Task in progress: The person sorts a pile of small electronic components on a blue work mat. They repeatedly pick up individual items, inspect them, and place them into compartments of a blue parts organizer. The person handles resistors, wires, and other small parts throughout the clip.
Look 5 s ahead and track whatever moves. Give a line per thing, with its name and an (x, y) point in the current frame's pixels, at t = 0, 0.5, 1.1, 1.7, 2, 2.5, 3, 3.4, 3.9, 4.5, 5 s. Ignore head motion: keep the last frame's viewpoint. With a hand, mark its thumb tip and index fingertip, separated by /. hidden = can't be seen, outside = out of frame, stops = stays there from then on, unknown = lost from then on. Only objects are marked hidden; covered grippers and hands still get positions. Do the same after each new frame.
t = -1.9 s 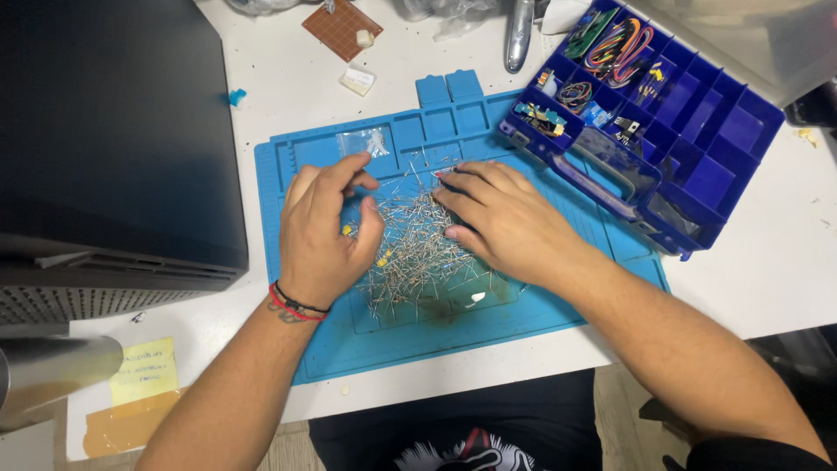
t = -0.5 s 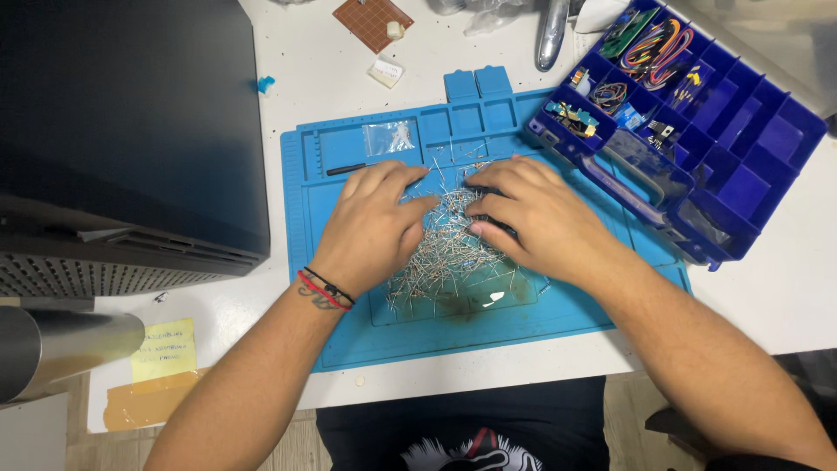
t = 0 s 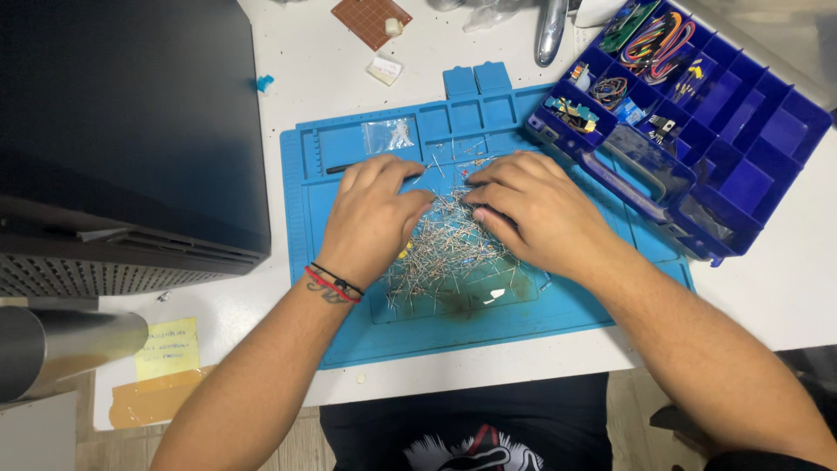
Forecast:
tiny black component: hidden hidden (461, 194) (456, 209) (462, 216) (497, 205) (715, 164) hidden hidden hidden hidden
left hand: (424, 203)/(426, 203) (431, 200)/(429, 199) (429, 192)/(430, 180) (450, 209)/(442, 190) (459, 217)/(452, 196) (457, 217)/(457, 199) (451, 212)/(449, 197) (446, 212)/(446, 194) stops
right hand: (471, 212)/(473, 201) (474, 209)/(472, 199) (475, 210)/(469, 191) (461, 220)/(456, 198) (463, 221)/(463, 214) (499, 203)/(502, 202) (731, 173)/(732, 173) (664, 175)/(678, 176) (578, 240)/(584, 236) (558, 298)/(555, 294) (548, 291)/(552, 290)

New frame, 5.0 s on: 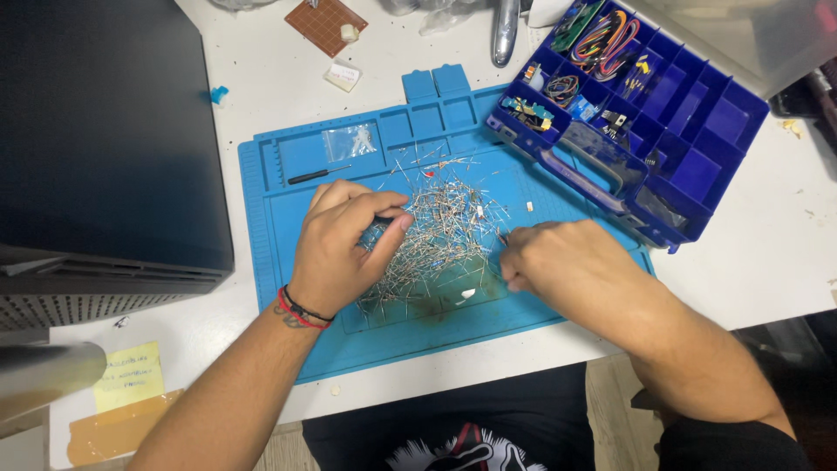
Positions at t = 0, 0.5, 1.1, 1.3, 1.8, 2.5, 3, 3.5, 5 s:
pile of small electronic components: (432, 238) (432, 238) (441, 227) (442, 226) (442, 226) (416, 228) (400, 228) (408, 229) (427, 229)
left hand: (403, 215)/(406, 200) (413, 233)/(420, 218) (436, 278)/(432, 275) (424, 285)/(412, 282) (433, 286)/(433, 255) (409, 242)/(389, 245) (385, 233)/(401, 195) (337, 187)/(359, 170) (409, 258)/(407, 245)
right hand: (514, 287)/(519, 287) (516, 288)/(512, 281) (504, 290)/(500, 281) (513, 291)/(506, 285) (491, 244)/(485, 235) (448, 255)/(441, 238) (427, 288)/(407, 253) (406, 346)/(384, 287) (483, 207)/(470, 209)

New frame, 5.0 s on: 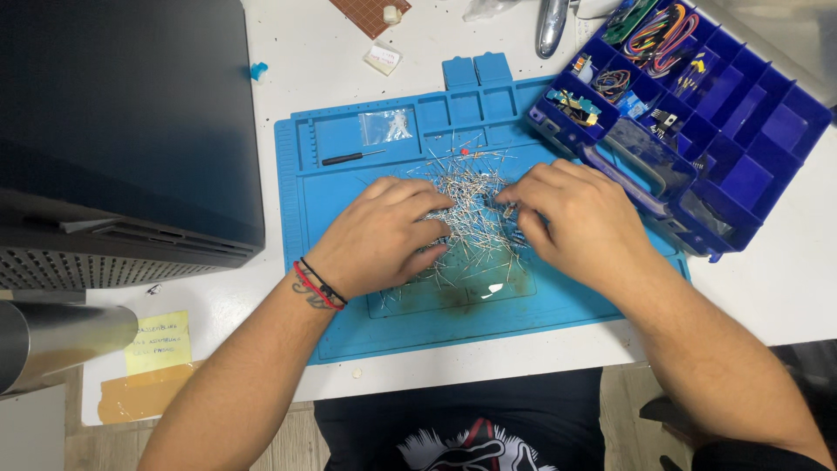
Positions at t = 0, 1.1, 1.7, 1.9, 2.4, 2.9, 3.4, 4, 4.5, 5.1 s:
blue resistor: hidden (461, 232) (459, 233) (460, 237) (463, 239) (463, 251) (465, 268) (491, 231) (833, 97) hidden
left hand: (440, 248)/(440, 235) (458, 235)/(458, 227) (455, 233)/(452, 232) (454, 236)/(451, 235) (457, 238)/(458, 236) (458, 249)/(456, 249) (467, 273)/(459, 268) (463, 251)/(467, 231) stops
right hand: (521, 201)/(507, 202) (469, 236)/(466, 230) (463, 237)/(458, 228) (462, 236)/(455, 231) (466, 238)/(464, 233) (466, 250)/(468, 250) (464, 268)/(469, 267) (489, 230)/(497, 233) outside (824, 70)/(811, 71)

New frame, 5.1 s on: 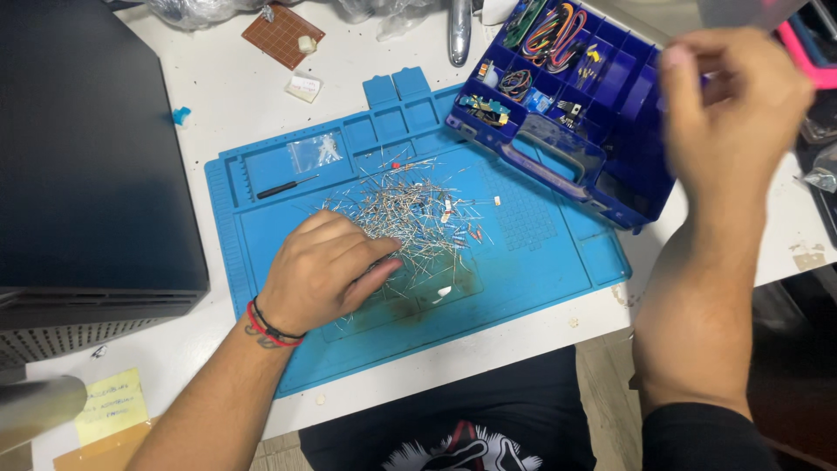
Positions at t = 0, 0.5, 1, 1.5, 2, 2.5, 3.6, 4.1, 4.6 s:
blue resistor: hidden hidden hidden (418, 249) (408, 246) (410, 253) (410, 260) (406, 243) (402, 238)
left hand: (400, 264)/(394, 249) (399, 263)/(400, 249) (400, 262)/(401, 249) (416, 272)/(408, 231) (403, 253)/(401, 243) (405, 257)/(405, 248) (405, 260)/(407, 260) (396, 247)/(399, 241) (392, 243)/(395, 235)
right hand: (682, 53)/(673, 54) (467, 255)/(454, 243) (452, 246)/(455, 244) (428, 248)/(419, 246) (420, 241)/(410, 230) (411, 253)/(407, 246) (413, 260)/(405, 252) (412, 248)/(400, 234) (413, 255)/(401, 237)

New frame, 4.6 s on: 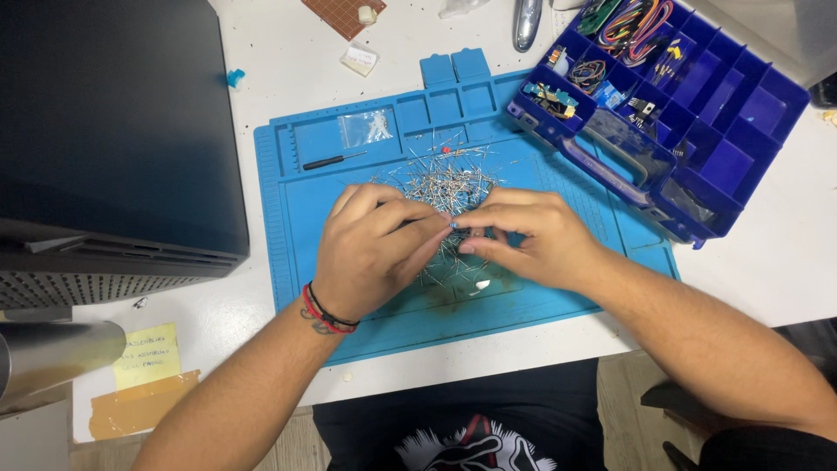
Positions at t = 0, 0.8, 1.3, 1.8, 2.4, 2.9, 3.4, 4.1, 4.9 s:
blue resistor: (454, 225) (449, 225) (452, 227) (450, 224) (462, 238) (565, 155) (776, 106) hidden hidden
left hand: (443, 229)/(448, 221) (444, 229)/(444, 225) (447, 231)/(447, 225) (444, 229)/(444, 226) (453, 240)/(456, 235) (460, 246)/(455, 237) (457, 240)/(442, 242) (448, 237)/(434, 242) (437, 233)/(446, 220)
right hand: (461, 244)/(452, 224) (460, 244)/(453, 224) (461, 248)/(446, 227) (461, 245)/(446, 225) (463, 236)/(454, 229) (574, 149)/(583, 169) (788, 107)/(791, 104) (788, 85)/(804, 66) (464, 234)/(471, 233)

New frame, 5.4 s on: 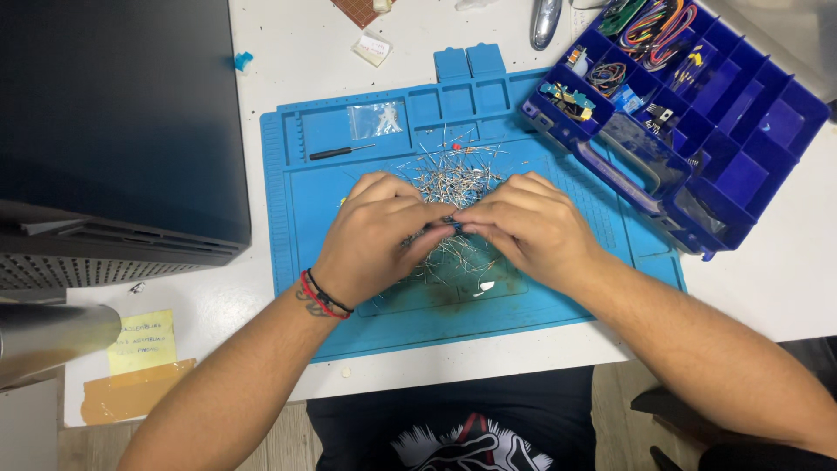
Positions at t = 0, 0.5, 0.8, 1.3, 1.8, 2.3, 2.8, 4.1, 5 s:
small dark component with wire leads: (452, 221) (465, 205) (458, 223) (469, 227) (467, 234) (464, 232) (469, 236) (471, 236) (464, 229)
left hand: (445, 230)/(451, 211) (433, 207)/(435, 207) (448, 225)/(446, 222) (458, 232)/(462, 225) (459, 233)/(459, 230) (455, 229)/(455, 228) (461, 235)/(462, 235) (458, 235)/(462, 234) (453, 226)/(458, 225)
right hand: (465, 222)/(459, 220) (473, 208)/(467, 194) (459, 232)/(459, 214) (474, 226)/(475, 222) (473, 232)/(472, 226) (471, 232)/(470, 228) (472, 232)/(474, 228) (478, 234)/(479, 233) (504, 214)/(508, 199)

